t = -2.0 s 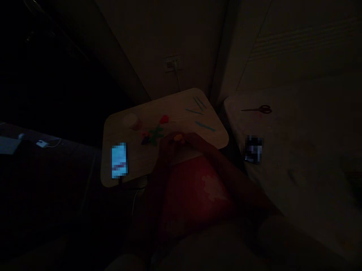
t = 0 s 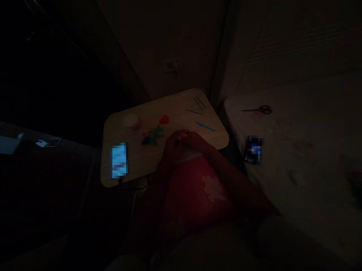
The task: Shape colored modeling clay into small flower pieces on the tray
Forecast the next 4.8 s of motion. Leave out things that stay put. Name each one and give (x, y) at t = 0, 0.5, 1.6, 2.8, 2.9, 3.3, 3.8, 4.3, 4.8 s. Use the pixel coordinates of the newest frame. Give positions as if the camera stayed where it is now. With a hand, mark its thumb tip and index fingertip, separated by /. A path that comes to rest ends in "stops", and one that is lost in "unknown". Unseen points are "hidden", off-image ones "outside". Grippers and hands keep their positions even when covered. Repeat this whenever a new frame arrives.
left hand: (186, 139)/(189, 133) (185, 140)/(186, 130) (181, 136)/(182, 136) (182, 135)/(183, 132) (182, 135)/(183, 133) (179, 137)/(181, 134) (184, 137)/(180, 132) (182, 135)/(183, 138) (182, 136)/(180, 142)

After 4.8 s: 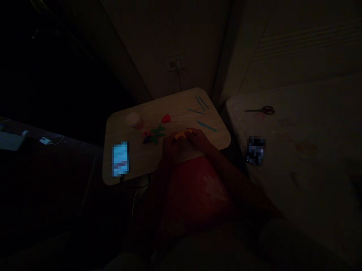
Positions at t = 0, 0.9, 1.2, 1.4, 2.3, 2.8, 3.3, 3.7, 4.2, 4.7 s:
left hand: (184, 135)/(181, 141) (186, 135)/(182, 134) (187, 136)/(182, 141) (187, 137)/(182, 142) (176, 133)/(183, 142) (178, 132)/(180, 137) (178, 130)/(177, 137) (177, 130)/(178, 134) (185, 134)/(182, 134) (183, 134)/(183, 135)
right hand: (184, 131)/(186, 138) (181, 137)/(178, 138) (180, 139)/(181, 144) (180, 138)/(183, 143) (180, 139)/(180, 135) (183, 133)/(185, 136) (182, 134)/(185, 136) (181, 135)/(184, 137) (181, 137)/(183, 139) (180, 138)/(187, 138)

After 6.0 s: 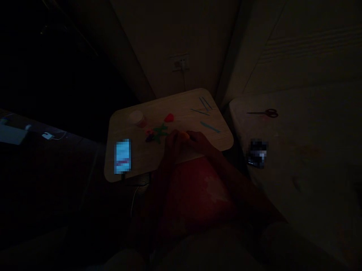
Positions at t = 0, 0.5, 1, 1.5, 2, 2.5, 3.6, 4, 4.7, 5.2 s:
left hand: (183, 132)/(182, 139) (184, 133)/(187, 137) (184, 133)/(187, 136) (186, 134)/(183, 134) (188, 136)/(187, 134) (191, 140)/(187, 141) (185, 135)/(183, 134) (188, 134)/(184, 132) (180, 131)/(182, 135) (186, 134)/(183, 134)
right hand: (182, 139)/(186, 142) (185, 132)/(185, 139) (186, 133)/(186, 140) (184, 134)/(186, 137) (183, 141)/(180, 137) (183, 142)/(184, 143) (185, 138)/(185, 131) (186, 136)/(186, 124) (188, 132)/(189, 129) (186, 138)/(185, 132)

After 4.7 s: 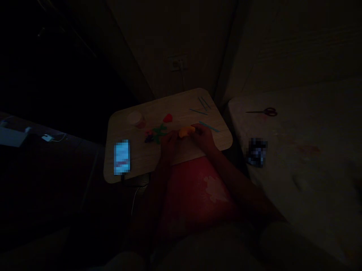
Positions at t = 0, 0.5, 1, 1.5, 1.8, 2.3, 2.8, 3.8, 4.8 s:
left hand: (178, 132)/(181, 136) (185, 134)/(182, 134) (183, 133)/(179, 139) (186, 135)/(182, 135) stops
right hand: (187, 132)/(188, 129) (184, 138)/(184, 132) (183, 138)/(184, 135) (185, 137)/(185, 137) (186, 133)/(185, 139) (185, 136)/(185, 135) stops

